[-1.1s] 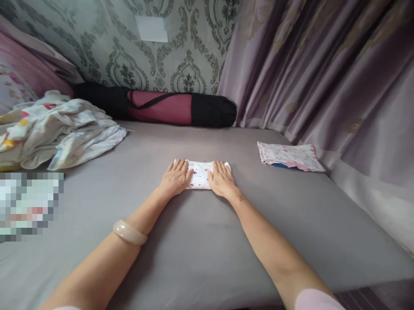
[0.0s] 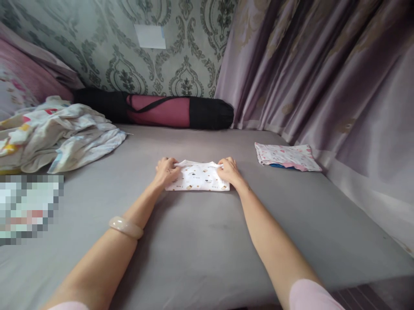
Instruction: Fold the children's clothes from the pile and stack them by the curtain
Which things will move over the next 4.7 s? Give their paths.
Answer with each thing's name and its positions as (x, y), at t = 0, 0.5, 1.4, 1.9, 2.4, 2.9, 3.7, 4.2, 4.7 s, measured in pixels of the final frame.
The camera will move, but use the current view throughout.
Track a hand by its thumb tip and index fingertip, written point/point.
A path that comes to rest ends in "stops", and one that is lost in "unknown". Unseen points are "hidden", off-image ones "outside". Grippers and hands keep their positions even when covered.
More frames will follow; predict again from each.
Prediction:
small white garment with tiny print: (197, 176) (199, 162) (195, 189) (195, 189) (195, 189) (195, 189) (195, 190) (196, 191) (223, 183)
left hand: (177, 168)/(178, 165) (175, 154)/(174, 148) (187, 168)/(191, 163) (180, 181)/(186, 176) (190, 189)/(191, 176) (187, 190)/(184, 175) (175, 184)/(171, 175) (175, 187)/(164, 192) (213, 173)/(205, 170)
right hand: (221, 169)/(217, 166) (229, 160)/(227, 153) (212, 172)/(206, 171) (197, 183)/(196, 172) (193, 190)/(193, 176) (207, 184)/(208, 172) (220, 184)/(220, 174) (220, 190)/(223, 194) (248, 184)/(247, 183)

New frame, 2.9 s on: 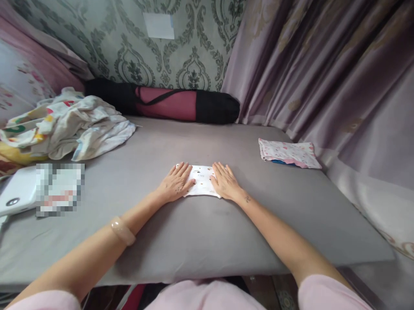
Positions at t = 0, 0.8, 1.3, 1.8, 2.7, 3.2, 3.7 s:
small white garment with tiny print: (202, 180) (202, 182) (202, 182) (229, 176) (309, 184) (309, 183) (280, 171)
left hand: (194, 180)/(191, 167) (183, 175)/(179, 167) (183, 178)/(174, 181) (218, 166)/(211, 164) (292, 185)/(284, 173) (290, 185)/(292, 184) (284, 190)/(288, 192)
right hand: (212, 177)/(213, 165) (224, 177)/(224, 168) (224, 182)/(226, 186) (250, 178)/(249, 177) (333, 187)/(330, 182) (326, 182)/(325, 176) (308, 174)/(316, 175)

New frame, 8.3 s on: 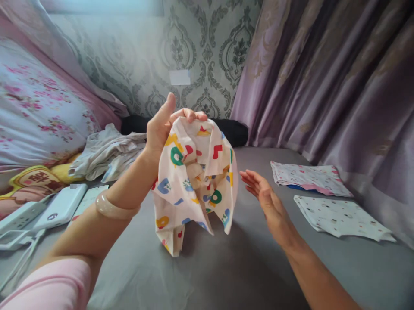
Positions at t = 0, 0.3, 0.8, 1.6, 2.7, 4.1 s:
cream shirt with colorful letters: (195, 179) (195, 194) (198, 200) (200, 200) (192, 204) (207, 139)
left hand: (179, 97)/(189, 122) (207, 155)/(203, 144) (191, 170)/(193, 160) (181, 193)/(178, 188) (173, 197)/(174, 194) (175, 98)/(185, 94)
right hand: (261, 188)/(247, 172) (216, 198)/(230, 169) (234, 177)/(228, 169) (228, 171)/(225, 171) (221, 185)/(216, 188) (255, 112)/(245, 119)

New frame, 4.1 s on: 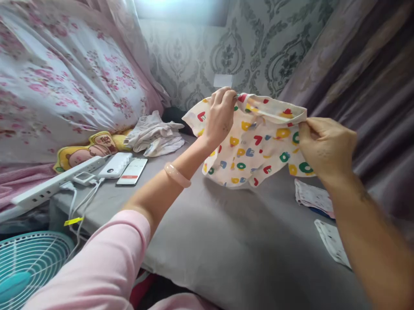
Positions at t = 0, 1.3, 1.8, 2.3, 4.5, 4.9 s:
cream shirt with colorful letters: (249, 139) (265, 156) (264, 148) (269, 143) (285, 220) (231, 219)
right hand: (305, 124)/(291, 129) (282, 126)/(277, 134) (281, 126)/(275, 134) (306, 119)/(295, 130) outside/(390, 112) (262, 172)/(260, 175)

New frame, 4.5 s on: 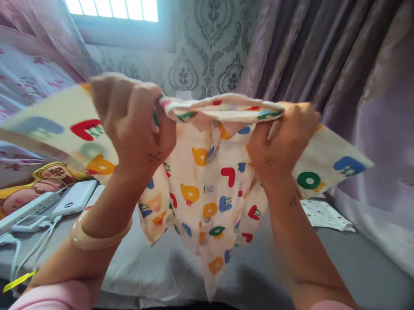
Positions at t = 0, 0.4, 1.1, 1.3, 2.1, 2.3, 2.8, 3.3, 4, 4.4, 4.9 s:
cream shirt with colorful letters: (208, 185) (209, 215) (207, 215) (206, 214) (205, 213) (205, 213) (207, 211) (205, 210) (204, 209) (203, 209) (204, 203)
left hand: (164, 115)/(167, 117) (191, 166)/(192, 170) (193, 171)/(194, 172) (193, 169)/(194, 171) (201, 173)/(201, 169) (201, 173)/(200, 169) (169, 173)/(167, 175) (169, 176)/(165, 177) (167, 169)/(168, 167) (170, 169)/(166, 167) (165, 174)/(158, 178)
right hand: (271, 117)/(265, 114) (228, 168)/(227, 170) (224, 173)/(224, 174) (223, 172)/(223, 173) (211, 174)/(215, 169) (212, 172)/(214, 169) (248, 178)/(246, 180) (244, 177)/(246, 176) (246, 179)/(246, 180) (247, 181)/(249, 182) (249, 183)/(251, 185)

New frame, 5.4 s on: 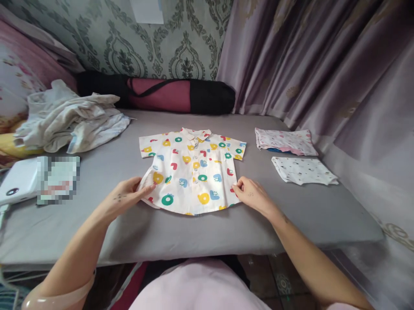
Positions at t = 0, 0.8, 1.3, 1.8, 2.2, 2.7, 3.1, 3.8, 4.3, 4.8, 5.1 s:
left hand: (156, 186)/(151, 188) (146, 189)/(143, 178) (148, 193)/(148, 191) unknown
right hand: (235, 186)/(239, 190) (237, 185)/(240, 190) (237, 190)/(235, 189) (221, 160)/(221, 165) (203, 158)/(205, 149) (216, 203)/(212, 185) (208, 183)/(204, 175) (207, 242)/(194, 222) (237, 195)/(234, 180) stops

